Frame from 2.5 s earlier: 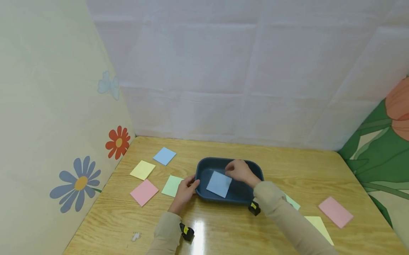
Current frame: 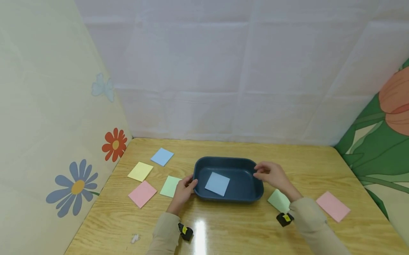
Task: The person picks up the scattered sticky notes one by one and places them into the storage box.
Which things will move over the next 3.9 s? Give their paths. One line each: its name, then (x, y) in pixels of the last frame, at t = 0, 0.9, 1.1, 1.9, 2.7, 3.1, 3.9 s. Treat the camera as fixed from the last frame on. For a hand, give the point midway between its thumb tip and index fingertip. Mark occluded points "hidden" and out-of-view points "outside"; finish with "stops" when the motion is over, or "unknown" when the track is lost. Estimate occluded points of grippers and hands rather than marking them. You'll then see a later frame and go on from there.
right hand: (257, 173) (274, 178) (278, 181) (283, 193) (288, 198) stops

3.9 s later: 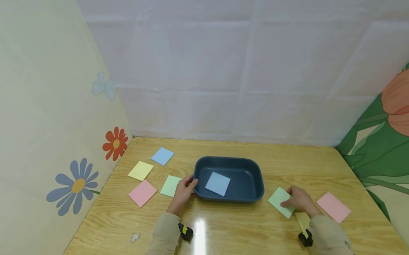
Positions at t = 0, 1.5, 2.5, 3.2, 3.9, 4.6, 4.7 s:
green sticky note pad: (282, 203) (284, 200) hidden (287, 191) (287, 186) (284, 181) (283, 180)

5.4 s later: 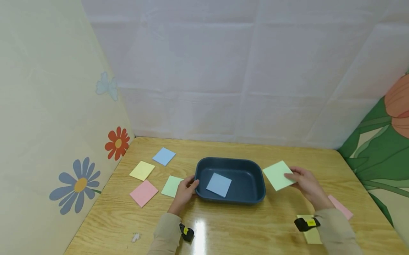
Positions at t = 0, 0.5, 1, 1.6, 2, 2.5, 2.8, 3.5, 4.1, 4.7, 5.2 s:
green sticky note pad: (279, 176) (275, 173) (269, 171) (261, 171) (256, 171) (251, 171) (248, 173) (241, 177) (240, 181) (242, 183) (242, 184)
right hand: (287, 173) (283, 169) (277, 168) (269, 168) (264, 167) (260, 167) (257, 169) (250, 174) (248, 178) (250, 176) (248, 175)

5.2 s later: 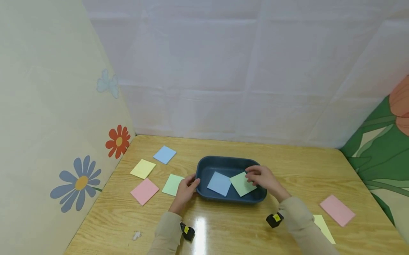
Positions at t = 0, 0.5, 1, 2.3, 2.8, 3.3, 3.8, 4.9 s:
right hand: (249, 174) (256, 174) (265, 176) (286, 187) (293, 194) (303, 200) (310, 207) (313, 214)

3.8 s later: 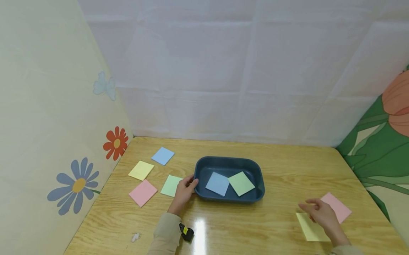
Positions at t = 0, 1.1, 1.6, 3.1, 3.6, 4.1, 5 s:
yellow sticky note pad: (313, 227) (313, 227) (314, 226) (317, 228) (316, 228) (315, 225) (313, 219)
right hand: (308, 205) (310, 212) (312, 214) (321, 215) (324, 218) unknown

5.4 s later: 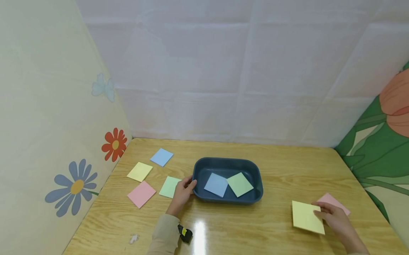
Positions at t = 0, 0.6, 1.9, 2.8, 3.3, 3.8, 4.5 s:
yellow sticky note pad: (308, 217) (307, 214) (295, 201) (287, 192) (280, 187) (274, 183) (265, 181)
right hand: (317, 209) (313, 207) (305, 193) (296, 184) (287, 178) (283, 174) (274, 172)

